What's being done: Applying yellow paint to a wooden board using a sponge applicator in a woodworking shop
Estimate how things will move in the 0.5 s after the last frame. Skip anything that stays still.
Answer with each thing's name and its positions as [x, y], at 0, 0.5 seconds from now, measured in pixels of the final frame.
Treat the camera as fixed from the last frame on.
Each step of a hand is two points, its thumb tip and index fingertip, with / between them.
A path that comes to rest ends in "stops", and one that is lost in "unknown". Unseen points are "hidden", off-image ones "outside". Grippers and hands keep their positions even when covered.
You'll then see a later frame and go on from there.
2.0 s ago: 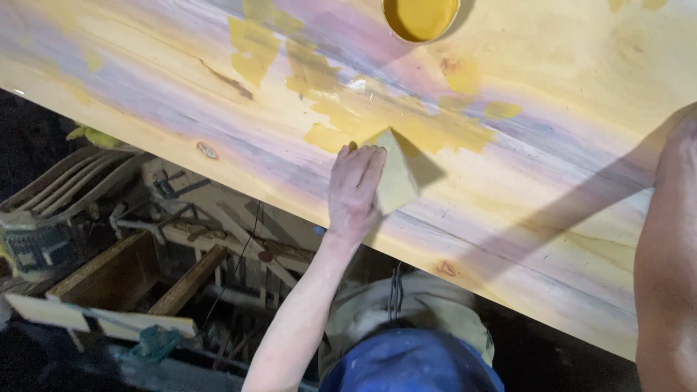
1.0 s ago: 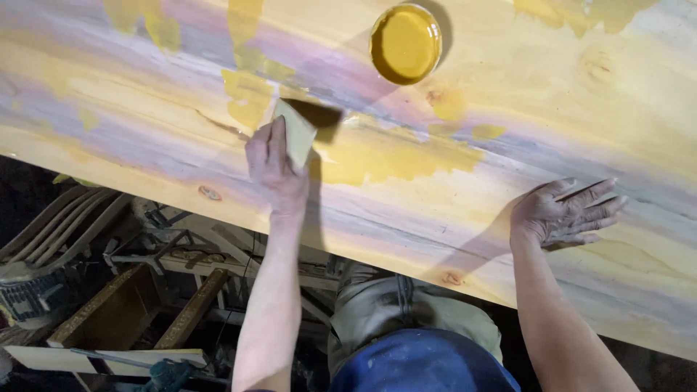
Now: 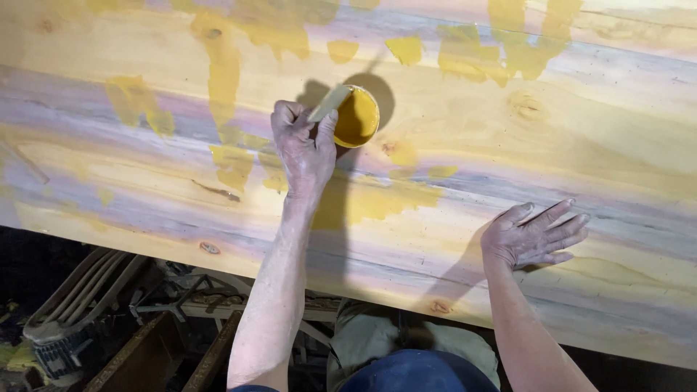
pale flat rectangular paint applicator: [329, 105] [313, 122]
left hand: [330, 113]/[326, 113] [311, 122]/[304, 146]

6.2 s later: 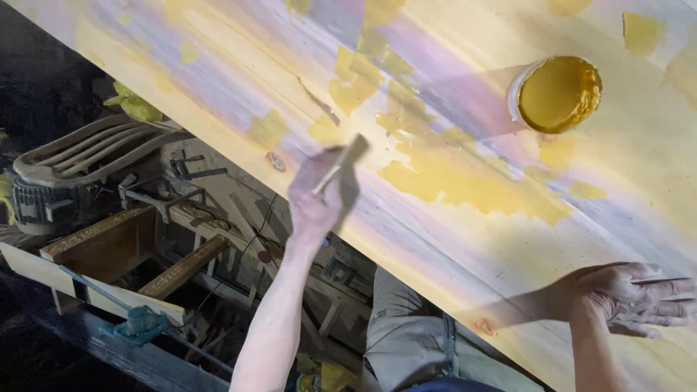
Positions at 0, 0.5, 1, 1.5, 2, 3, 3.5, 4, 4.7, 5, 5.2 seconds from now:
pale flat rectangular paint applicator: [338, 167] [366, 137] [364, 164] [321, 190] [336, 183] [372, 225] [371, 241] [343, 219] [304, 222] [343, 246] [324, 251]
left hand: [334, 168]/[343, 152] [364, 151]/[354, 120] [375, 172]/[365, 146] [326, 194]/[317, 182] [350, 185]/[329, 170] [381, 236]/[362, 209] [379, 239]/[364, 220] [355, 229]/[358, 220] [319, 239]/[313, 236] [354, 263]/[345, 268] [328, 272]/[349, 266]
right hand: [651, 271]/[689, 287] [661, 273]/outside [662, 276]/outside [664, 282]/outside [661, 283]/outside [664, 279]/outside [664, 278]/outside [665, 276]/outside [605, 276]/[606, 281] [351, 260]/[348, 263] [335, 256]/[335, 264]

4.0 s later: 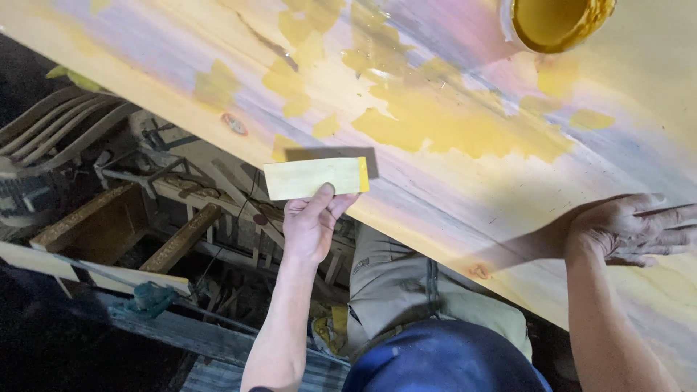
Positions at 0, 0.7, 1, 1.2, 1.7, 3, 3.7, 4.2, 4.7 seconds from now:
pale flat rectangular paint applicator: [316, 177] [275, 185] [323, 205] [303, 213] [157, 178] [120, 159] [105, 120] [78, 88] [104, 83]
left hand: [330, 187]/[332, 177] [294, 202]/[287, 199] [337, 222]/[327, 228] [312, 233]/[333, 225] [174, 201]/[160, 199] [121, 178]/[118, 156] [111, 146]/[104, 126] [85, 128]/[82, 95] [104, 124]/[99, 88]
right hand: [664, 201]/outside [603, 210]/[604, 215] [332, 220]/[329, 223] [314, 217]/[316, 226] [269, 192]/[268, 193] [296, 193]/[297, 182] [337, 176]/[343, 180] [386, 166]/[391, 180] [381, 165]/[385, 177]

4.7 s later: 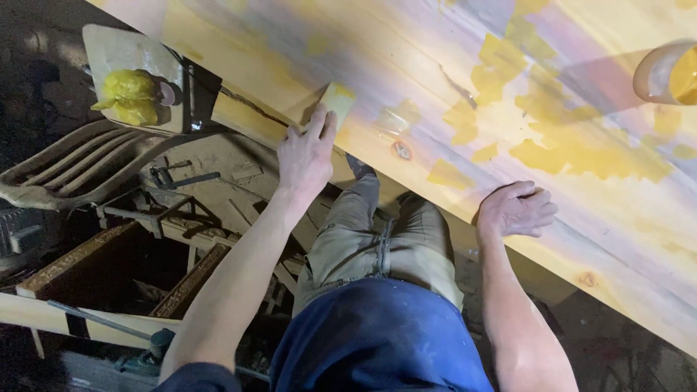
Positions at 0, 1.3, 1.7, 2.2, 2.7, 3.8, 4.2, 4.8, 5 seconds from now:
pale flat rectangular paint applicator: [331, 111] [340, 127] [343, 134] [344, 134] [320, 152] [347, 146] [364, 130] [330, 105] [321, 126]
left hand: [314, 146]/[328, 115] [326, 163]/[345, 132] [330, 163]/[351, 137] [334, 142]/[330, 121] [311, 166]/[310, 151] [337, 183]/[350, 155] [351, 159]/[364, 134] [326, 140]/[337, 108] [320, 150]/[329, 118]

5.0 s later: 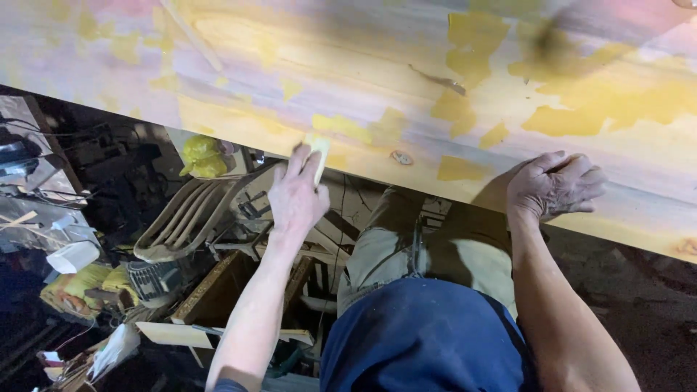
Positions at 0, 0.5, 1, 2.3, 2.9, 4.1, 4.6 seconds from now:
pale flat rectangular paint applicator: [314, 159] [279, 119] [269, 102] [267, 121] [288, 128] [299, 179] [345, 210]
left hand: [320, 181]/[318, 150] [287, 148]/[281, 117] [272, 134]/[270, 100] [274, 144]/[268, 116] [307, 148]/[288, 127] [311, 190]/[301, 172] [349, 229]/[350, 206]
right hand: [564, 153]/[567, 164] [567, 155]/[569, 165] [573, 166]/[562, 188] [591, 200]/[585, 212] [597, 192]/[586, 203] [556, 155]/[558, 168] outside

